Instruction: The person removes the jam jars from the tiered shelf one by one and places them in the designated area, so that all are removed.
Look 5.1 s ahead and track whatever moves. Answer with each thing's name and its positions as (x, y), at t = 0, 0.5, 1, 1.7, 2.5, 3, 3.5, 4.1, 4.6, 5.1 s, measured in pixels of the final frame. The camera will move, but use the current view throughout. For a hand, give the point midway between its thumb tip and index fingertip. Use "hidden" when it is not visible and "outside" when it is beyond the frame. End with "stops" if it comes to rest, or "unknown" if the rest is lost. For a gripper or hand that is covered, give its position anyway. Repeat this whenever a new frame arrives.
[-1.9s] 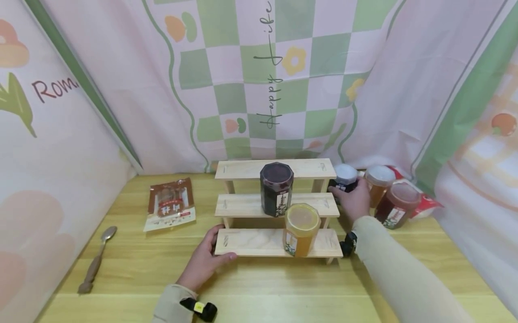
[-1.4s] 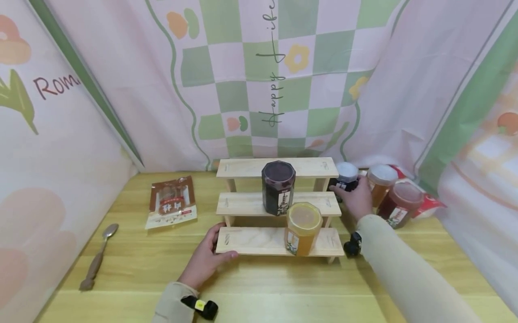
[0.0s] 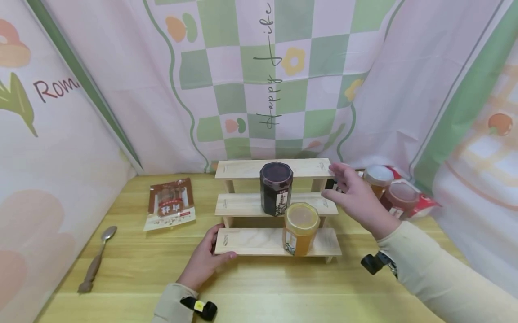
dark purple jam jar: (276, 188) (276, 188) (276, 188) (277, 187) (290, 184) (306, 183) (320, 183) (334, 187) (345, 189) (358, 191)
right hand: (338, 175) (313, 171) (289, 172) (279, 172) (292, 166) (309, 166) (324, 164) (339, 167) (353, 168) (367, 169)

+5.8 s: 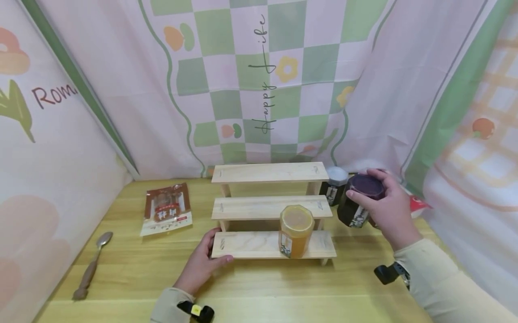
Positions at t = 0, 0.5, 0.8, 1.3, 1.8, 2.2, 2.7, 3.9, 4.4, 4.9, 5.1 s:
dark purple jam jar: (360, 200) (359, 209) (360, 212) (357, 217) (356, 218) (355, 213) (352, 207) (349, 200) stops
right hand: (368, 180) (370, 189) (370, 194) (368, 201) (367, 201) (365, 197) (364, 190) (362, 184) unknown

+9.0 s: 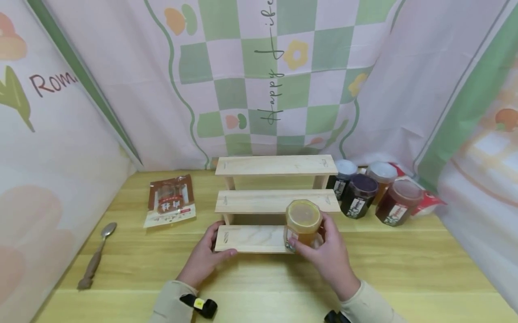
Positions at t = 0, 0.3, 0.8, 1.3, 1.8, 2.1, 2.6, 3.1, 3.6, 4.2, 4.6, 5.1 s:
yellow jam jar with yellow lid: (303, 225) (303, 225) (304, 227) (312, 229) (321, 233) (328, 235) (337, 234) (351, 230) (368, 225) (373, 228) stops
right hand: (310, 226) (308, 230) (309, 231) (317, 234) (327, 237) (333, 238) (343, 237) (356, 230) (373, 228) (379, 228) stops

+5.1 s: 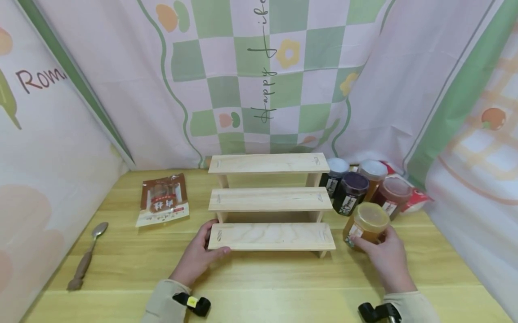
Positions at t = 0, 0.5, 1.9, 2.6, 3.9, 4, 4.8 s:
yellow jam jar with yellow lid: (366, 226) (371, 220) (374, 212) stops
right hand: (372, 228) (379, 224) (383, 217) stops

